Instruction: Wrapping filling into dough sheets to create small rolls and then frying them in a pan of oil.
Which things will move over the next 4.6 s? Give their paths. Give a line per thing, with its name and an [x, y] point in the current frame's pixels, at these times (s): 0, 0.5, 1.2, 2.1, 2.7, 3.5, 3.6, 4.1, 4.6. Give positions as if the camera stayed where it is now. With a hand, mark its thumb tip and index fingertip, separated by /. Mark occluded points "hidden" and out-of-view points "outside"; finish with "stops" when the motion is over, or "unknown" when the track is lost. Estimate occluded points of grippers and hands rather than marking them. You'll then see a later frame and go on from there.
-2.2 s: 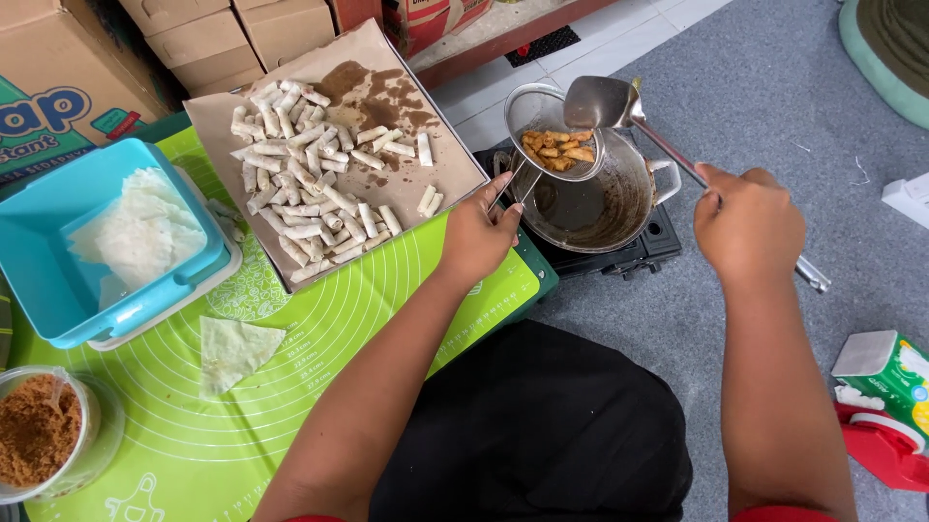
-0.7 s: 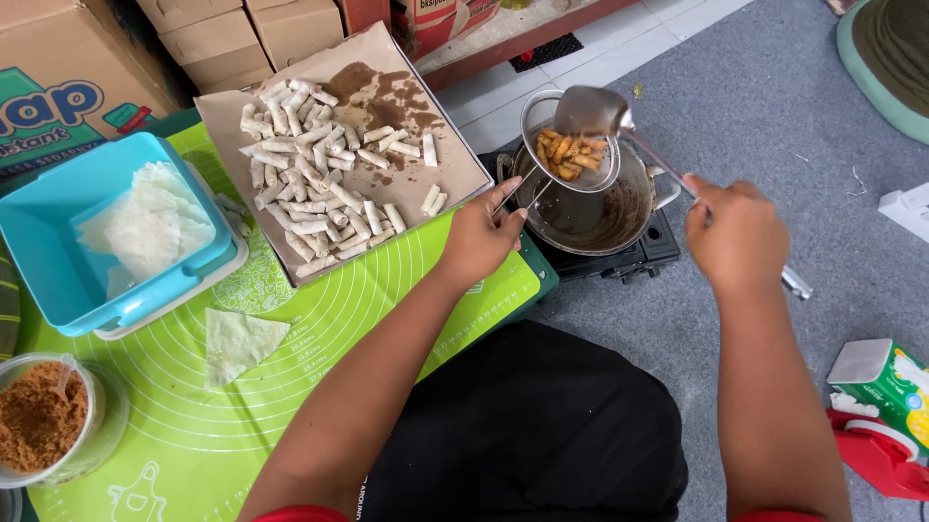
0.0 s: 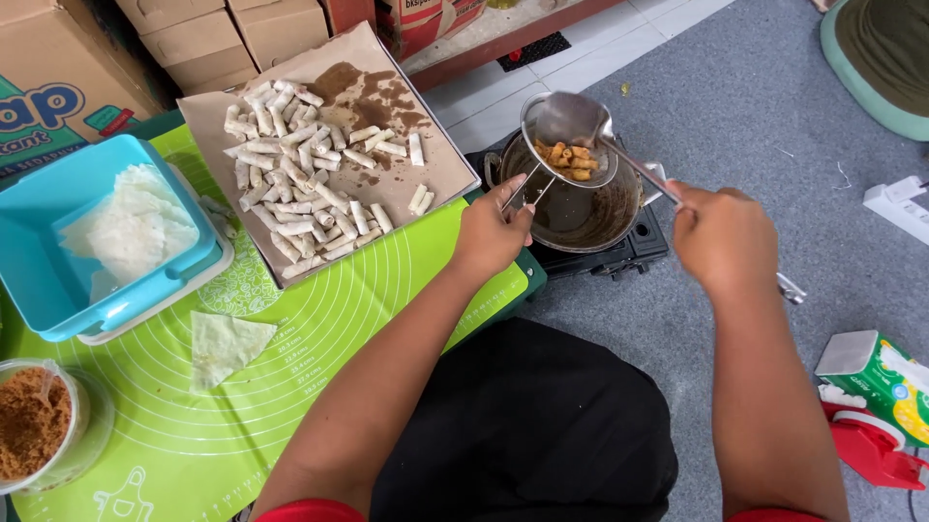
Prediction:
long metal spatula: [650, 177] [659, 193] [665, 177] [699, 174] [696, 147] [687, 140] [683, 151] [676, 186] [682, 188]
batch of golden fried rolls: [566, 158] [563, 169] [556, 156] [557, 148] [563, 157] [564, 165] [558, 164] [560, 157] [565, 177]
right hand: [689, 208]/[670, 183] [700, 220]/[678, 197] [690, 202]/[674, 178] [728, 177]/[705, 172] [726, 165]/[699, 147] [723, 160]/[695, 142] [720, 172]/[685, 163] [701, 191]/[672, 191] [707, 188]/[678, 188]

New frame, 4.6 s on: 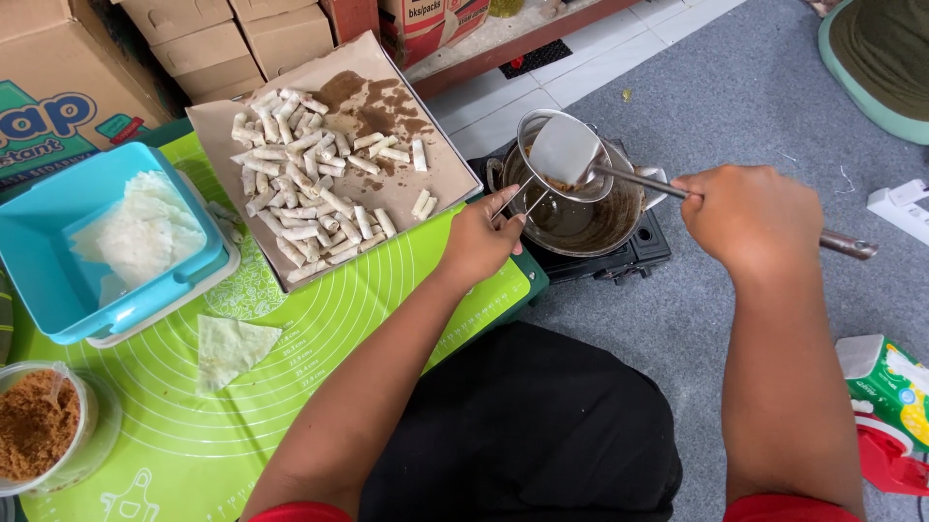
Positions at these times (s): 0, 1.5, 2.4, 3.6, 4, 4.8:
metal mesh strainer: [565, 157] [571, 160] [573, 145] [562, 148] [546, 147] [290, 116]
long metal spatula: [679, 193] [677, 179] [650, 172] [638, 178] [627, 174] [554, 153]
batch of golden fried rolls: [563, 183] [562, 170] [570, 155] [556, 159] [541, 157] [307, 131]
left hand: [520, 218]/[516, 186] [529, 223]/[521, 191] [520, 214]/[513, 182] [508, 225]/[504, 189] [491, 227]/[488, 189] [265, 258]/[247, 206]
right hand: [705, 192]/[676, 192] [712, 194]/[686, 183] [678, 221]/[677, 198] [669, 230]/[667, 207] [661, 227]/[656, 202] [580, 157]/[557, 148]

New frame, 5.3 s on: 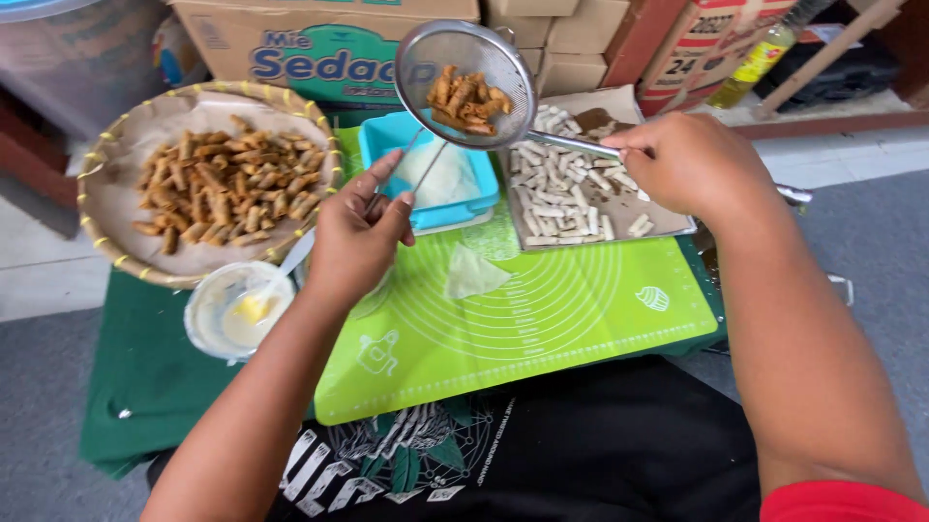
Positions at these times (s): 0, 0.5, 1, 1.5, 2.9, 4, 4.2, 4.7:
metal mesh strainer: [464, 84] [223, 97] [135, 107] [111, 100] [473, 111] [536, 113] [539, 112] [564, 106]
long metal spatula: [617, 152] [422, 149] [387, 144] [362, 143] [638, 137] [695, 190] [677, 187] [685, 192]
batch of golden fried rolls: [467, 100] [234, 113] [144, 126] [171, 171] hidden hidden hidden hidden
left hand: [409, 196]/[398, 152] [196, 225]/[171, 175] [127, 244]/[115, 186] [126, 242]/[111, 190] [408, 202]/[404, 156] [494, 178]/[499, 142] [495, 179]/[502, 142] [513, 179]/[521, 142]
right hand: [636, 151]/[603, 145] [440, 142]/[417, 146] [424, 150]/[384, 142] [392, 149]/[394, 170] [667, 143]/[637, 127] [702, 186]/[695, 203] [690, 184]/[684, 201] [710, 185]/[705, 205]

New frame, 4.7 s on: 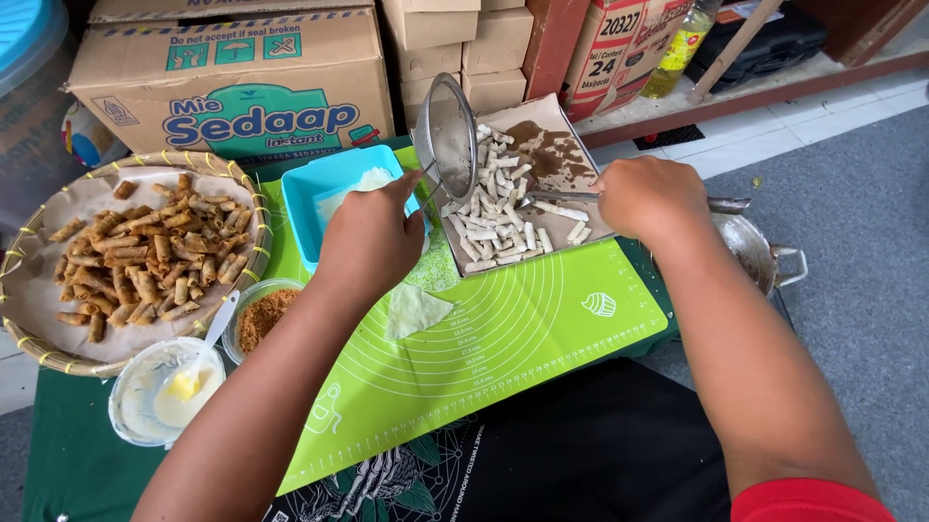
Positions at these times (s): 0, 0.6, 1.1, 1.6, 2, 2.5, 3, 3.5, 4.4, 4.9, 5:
metal mesh strainer: [447, 138] [442, 131] [453, 146] [447, 138] [456, 148] [457, 128] [523, 155] [641, 156] [694, 201] [703, 199] [704, 198]
long metal spatula: [598, 197] [628, 196] [595, 190] [623, 182] [628, 177] [642, 171] [680, 175] [811, 194] [786, 285] [803, 271] [807, 264]
scoop of raw white rolls: hidden hidden [500, 177] [526, 162] [524, 153] [533, 148] [561, 149] [668, 151] [713, 248] [686, 264] [686, 264]
left hand: [409, 218]/[415, 178] [396, 215]/[397, 173] [413, 221]/[416, 183] [405, 216]/[405, 176] [412, 219]/[413, 182] [414, 209]/[410, 170] [479, 213]/[473, 182] [591, 214]/[591, 179] [661, 251]/[667, 226] [664, 250]/[675, 225] [663, 250]/[675, 223]
right hand: [617, 188]/[620, 207] [646, 189]/[642, 217] [605, 181]/[609, 202] [641, 175]/[645, 203] [644, 167]/[659, 195] [657, 157]/[670, 184] [698, 165]/[670, 177] [825, 182]/[800, 190] [819, 301]/[802, 307] [836, 299]/[821, 300] [842, 298]/[818, 286]

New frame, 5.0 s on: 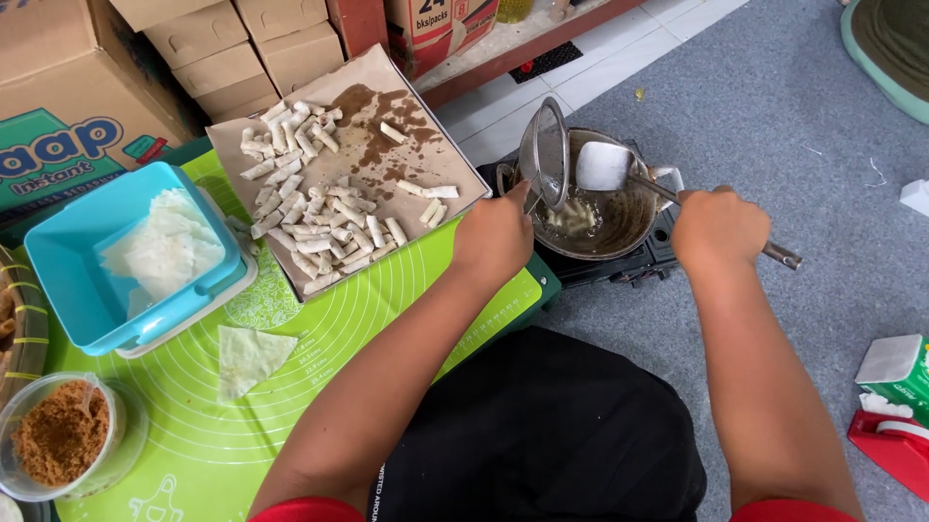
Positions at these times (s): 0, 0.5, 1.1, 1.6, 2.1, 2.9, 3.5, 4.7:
metal mesh strainer: [546, 152] [489, 106] [302, 167] [284, 176] [246, 169] [248, 151] [398, 110] [537, 158]
long metal spatula: [671, 196] [675, 187] [547, 159] [487, 203] [482, 125] [443, 173] [617, 162] [656, 214]
small scoop of raw white rolls: hidden hidden hidden [390, 212] [413, 112] [343, 174] [481, 139] [579, 216]
left hand: [515, 221]/[526, 184] [442, 204]/[439, 154] [232, 299]/[224, 232] [206, 320]/[202, 263] [189, 311]/[175, 256] [195, 297]/[179, 242] [349, 236]/[339, 179] [517, 232]/[519, 198]
right hand: [705, 227]/[685, 217] [708, 191]/[680, 191] [585, 157]/[569, 169] [510, 183]/[531, 223] [505, 121]/[517, 142] [469, 150]/[483, 190] [632, 147]/[610, 158] [681, 226]/[678, 233]

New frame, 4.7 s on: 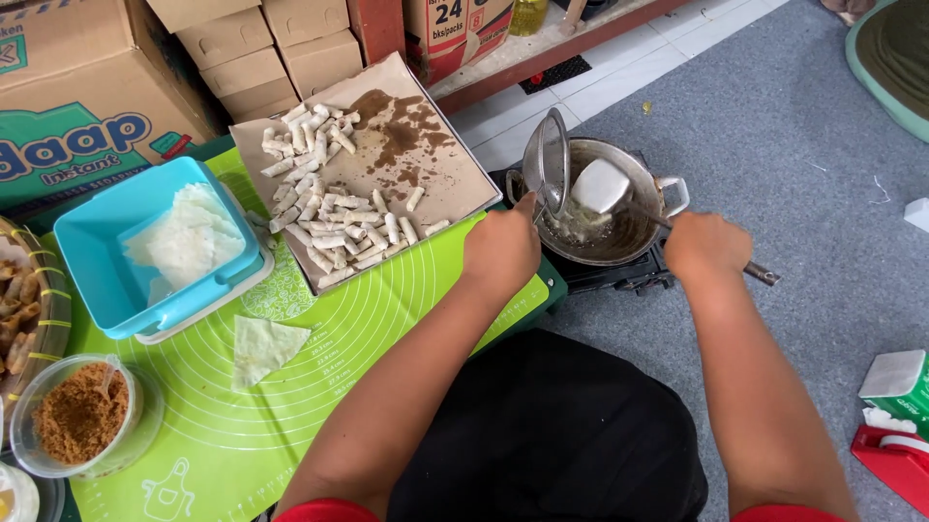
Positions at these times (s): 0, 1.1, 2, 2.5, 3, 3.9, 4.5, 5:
metal mesh strainer: [547, 162] [476, 125] [386, 120] [368, 119] stops
long metal spatula: [662, 220] [662, 195] [452, 173] [438, 181] [436, 182] [436, 200] stops
left hand: [528, 232]/[530, 200] [451, 223]/[434, 186] [439, 254]/[400, 214] [426, 283]/[414, 249] [392, 299]/[380, 261] [144, 393]/[106, 352] [85, 485]/outside [76, 483]/outside
right hand: [686, 232]/[683, 240] [704, 231]/[684, 216] [488, 228]/[475, 193] [473, 228]/[460, 193] [470, 226]/[462, 195] [325, 251]/[299, 232] [101, 380]/[119, 363] [84, 371]/[103, 366]

